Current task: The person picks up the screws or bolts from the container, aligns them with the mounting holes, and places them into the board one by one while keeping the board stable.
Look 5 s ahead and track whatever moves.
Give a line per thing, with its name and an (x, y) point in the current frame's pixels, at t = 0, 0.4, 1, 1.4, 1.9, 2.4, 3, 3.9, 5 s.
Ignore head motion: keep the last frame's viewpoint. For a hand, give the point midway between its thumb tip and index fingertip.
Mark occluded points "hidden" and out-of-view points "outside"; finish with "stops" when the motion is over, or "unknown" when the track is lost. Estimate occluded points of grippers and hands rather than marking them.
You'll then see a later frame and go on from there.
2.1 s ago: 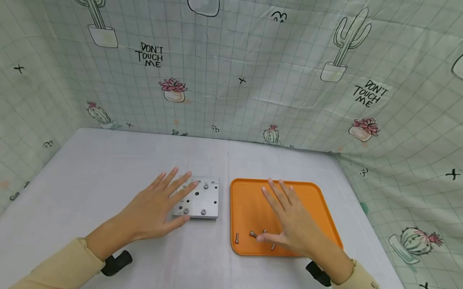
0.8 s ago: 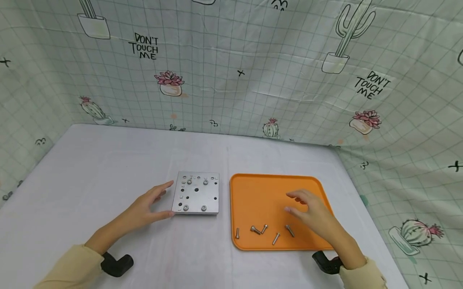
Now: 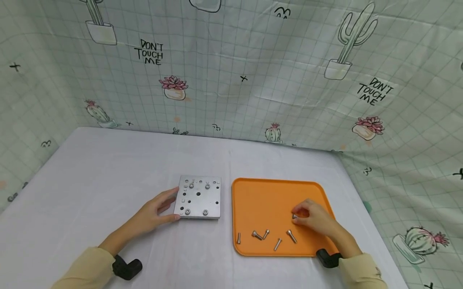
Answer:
large silver bolt: (295, 217) (295, 217) (293, 210) (277, 197) (245, 185) (225, 177) (216, 176) (215, 180) (215, 181)
right hand: (292, 215) (293, 215) (293, 209) (276, 195) (245, 183) (226, 176) (218, 174) (216, 181) (254, 198)

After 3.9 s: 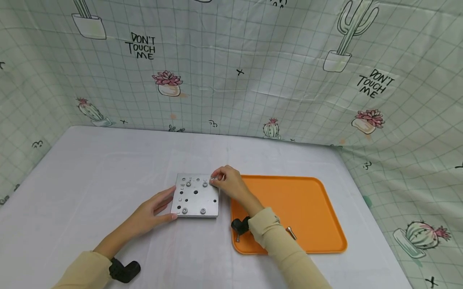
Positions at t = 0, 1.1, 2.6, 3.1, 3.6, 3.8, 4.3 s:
large silver bolt: (291, 233) (291, 233) (289, 230) (289, 230) (288, 226) (288, 224) (283, 209)
right hand: (214, 178) (252, 195) (289, 228) (289, 229) (290, 226) (290, 223) (284, 207)

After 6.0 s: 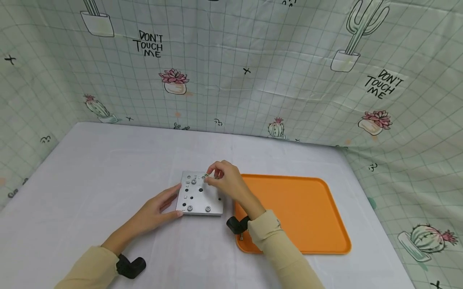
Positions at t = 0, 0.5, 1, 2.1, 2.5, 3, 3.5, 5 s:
large silver bolt: (259, 231) (259, 231) (259, 231) (259, 231) (259, 231) (259, 231) (258, 231) (255, 217)
right hand: (209, 177) (207, 173) (207, 174) (241, 173) (265, 195) (264, 216) (257, 227) (257, 217)

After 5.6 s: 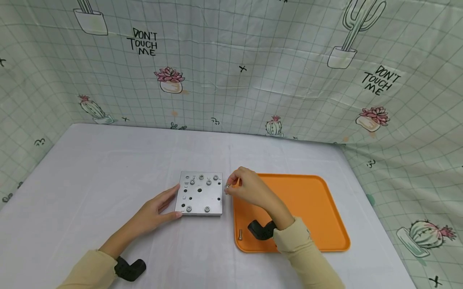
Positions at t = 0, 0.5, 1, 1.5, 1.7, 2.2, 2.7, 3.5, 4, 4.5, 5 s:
large silver bolt: (227, 188) (208, 172) (192, 172) (188, 174) stops
right hand: (230, 188) (209, 172) (194, 170) (189, 171) (189, 172) (189, 174) (193, 170) (230, 176) (250, 191) (271, 212) (283, 231)

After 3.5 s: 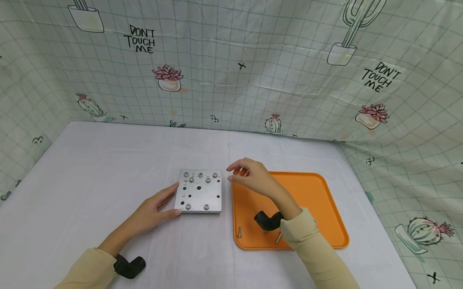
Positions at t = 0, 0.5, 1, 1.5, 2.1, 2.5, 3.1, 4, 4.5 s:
long thin silver screw: (279, 238) (279, 238) (279, 238) (279, 238) (278, 239) (277, 235) (278, 238) (266, 211) (260, 196)
right hand: (230, 175) (249, 190) (270, 210) (282, 228) (285, 235) (285, 235) (285, 237) (283, 230) (263, 196)

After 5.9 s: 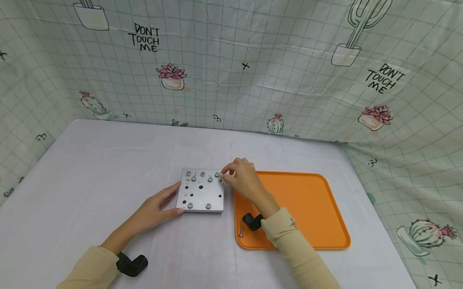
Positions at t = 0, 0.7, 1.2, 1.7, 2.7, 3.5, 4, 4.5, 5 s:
short silver screw: (269, 228) (269, 228) (269, 228) (269, 228) (269, 228) (270, 229) (267, 227) (258, 216) (237, 200)
right hand: (223, 175) (223, 179) (228, 178) (247, 186) (269, 222) (272, 226) (271, 226) (262, 213) (240, 198)

